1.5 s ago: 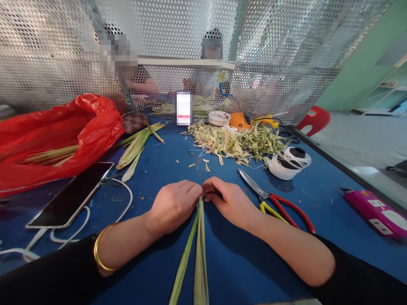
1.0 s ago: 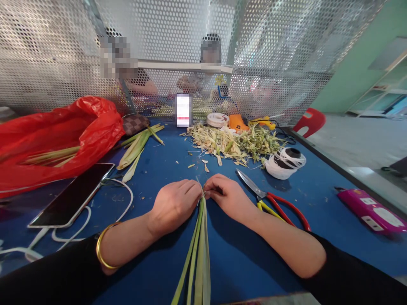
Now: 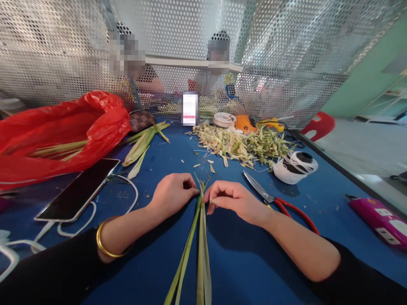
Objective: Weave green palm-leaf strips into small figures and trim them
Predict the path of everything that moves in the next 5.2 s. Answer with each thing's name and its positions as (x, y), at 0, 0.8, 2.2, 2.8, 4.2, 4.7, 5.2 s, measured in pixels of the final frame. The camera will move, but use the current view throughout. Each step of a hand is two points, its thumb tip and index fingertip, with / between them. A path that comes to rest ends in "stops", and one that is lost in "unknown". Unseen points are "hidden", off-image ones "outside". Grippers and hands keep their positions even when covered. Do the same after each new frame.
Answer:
bundle of green palm-leaf strips: (199, 233) (203, 238) (197, 233) (198, 235) (193, 232) (182, 235) (183, 233)
left hand: (197, 190)/(194, 193) (207, 184)/(202, 193) (209, 200)/(209, 199) (209, 195)/(207, 196) (200, 191)/(204, 193) (206, 193)/(206, 196) (205, 193)/(207, 195)
right hand: (212, 201)/(213, 204) (209, 197)/(214, 202) (210, 192)/(212, 197) (216, 191)/(214, 195) (215, 195)/(206, 187) (210, 196)/(204, 195) (213, 192)/(209, 190)

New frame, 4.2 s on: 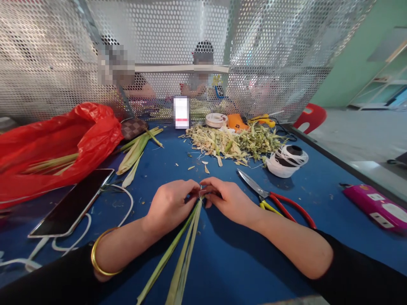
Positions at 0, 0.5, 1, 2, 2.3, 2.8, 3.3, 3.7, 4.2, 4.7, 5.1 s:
bundle of green palm-leaf strips: (189, 236) (178, 239) (179, 237) (180, 233) (182, 237) (185, 241) (186, 244) (171, 234) (159, 228) (161, 183) (174, 141)
left hand: (195, 194)/(198, 195) (200, 195)/(200, 198) (199, 195)/(201, 197) (189, 187)/(189, 192) (198, 184)/(198, 188) (200, 189)/(194, 196) (196, 182)/(196, 187) (208, 197)/(206, 201) (200, 188)/(192, 195) (186, 173)/(178, 181) (192, 142)/(181, 153)
right hand: (209, 196)/(200, 189) (205, 197)/(199, 197) (207, 193)/(203, 192) (212, 204)/(211, 210) (203, 200)/(204, 205) (200, 198)/(206, 206) (197, 197)/(197, 202) (207, 184)/(206, 192) (198, 210)/(192, 218) (279, 217)/(272, 200) (269, 206)/(260, 189)

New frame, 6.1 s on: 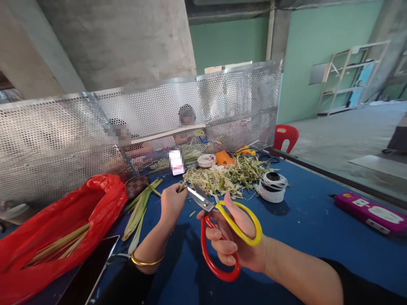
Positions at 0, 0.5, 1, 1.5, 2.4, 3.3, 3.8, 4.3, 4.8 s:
bundle of green palm-leaf strips: (182, 186) (190, 191) (180, 216) (191, 217) (202, 243) (204, 237) (205, 232) (202, 229) (196, 222)
scissors with red and yellow handles: (221, 224) (224, 219) (227, 210) (229, 218) (243, 227) stops
left hand: (187, 189)/(188, 193) (196, 192)/(195, 199) (199, 187)/(196, 191) (186, 182)/(189, 182) (189, 211)/(191, 212) (191, 215)/(185, 204) (189, 211)/(181, 202) (189, 219)/(175, 190) (188, 217)/(186, 189)
right hand: (227, 196)/(200, 213) (228, 191)/(204, 208) (216, 196)/(211, 208) (223, 210)/(221, 206) (194, 225)/(200, 230) (196, 223)/(197, 223) (197, 212)/(196, 213) (200, 222)/(190, 221) (202, 215)/(198, 217)

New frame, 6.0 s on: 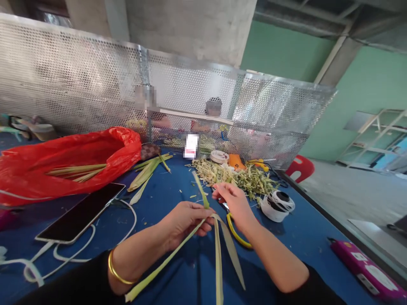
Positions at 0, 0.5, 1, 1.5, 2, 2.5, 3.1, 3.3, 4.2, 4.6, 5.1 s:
bundle of green palm-leaf strips: (212, 220) (202, 207) (200, 209) (194, 201) (194, 205) (196, 200) (210, 199) (217, 210) (193, 206) (195, 204) (203, 201)
left hand: (214, 211)/(215, 215) (202, 197)/(204, 202) unknown
right hand: (217, 185)/(214, 191) (208, 199)/(208, 206) (210, 196)/(209, 198) (207, 207)/(207, 215) (191, 232)/(184, 226) (186, 239)/(183, 235) (223, 185)/(214, 191) (213, 195)/(214, 203) (195, 231)/(190, 224) (200, 222)/(190, 212) (215, 203)/(210, 203)

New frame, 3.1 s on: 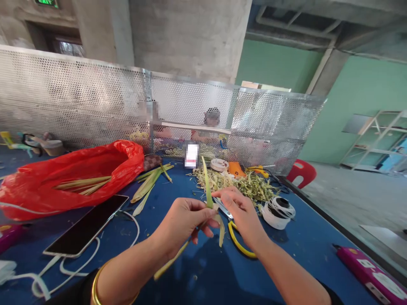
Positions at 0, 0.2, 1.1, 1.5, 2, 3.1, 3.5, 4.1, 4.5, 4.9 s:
bundle of green palm-leaf strips: (210, 208) (216, 219) (194, 215) (196, 213) (204, 210) (210, 212) (211, 213) (201, 211) (209, 213) (210, 211)
left hand: (219, 211)/(214, 220) (220, 222)/(219, 231) (197, 204)/(202, 207) (201, 207)/(203, 209) (208, 207)/(208, 213) (211, 215)/(214, 207) (211, 212)/(212, 210) (200, 204)/(200, 203) (211, 223)/(217, 221) (216, 220)/(216, 218)
right hand: (221, 194)/(213, 200) (212, 204)/(214, 211) (196, 241)/(191, 234) (201, 231)/(191, 221) (214, 212)/(210, 211) (212, 204)/(219, 217) (210, 207)/(213, 217) (209, 213)/(202, 209) (213, 208)/(211, 215) (213, 207)/(218, 217)

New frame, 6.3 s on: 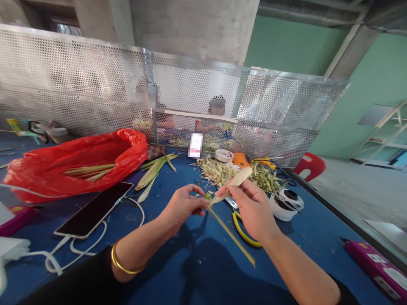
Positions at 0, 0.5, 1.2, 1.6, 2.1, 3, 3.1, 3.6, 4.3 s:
bundle of green palm-leaf strips: (212, 203) (215, 206) (217, 211) (218, 211) (218, 211) (221, 223) (222, 226) (225, 235) (229, 236)
left hand: (212, 200)/(203, 195) (213, 203)/(205, 200) (213, 204)/(205, 200) (213, 201)/(205, 198) (214, 202)/(206, 198) (216, 212)/(213, 211) (216, 216)/(215, 214) (222, 226)/(218, 224) (231, 246)/(231, 247)
right hand: (231, 186)/(226, 188) (227, 186)/(229, 197) (215, 199)/(216, 204) (218, 203)/(219, 210) (218, 205)/(219, 211) (214, 202)/(213, 207) (214, 205)/(215, 210) (215, 204)/(218, 211) (239, 181)/(237, 187)

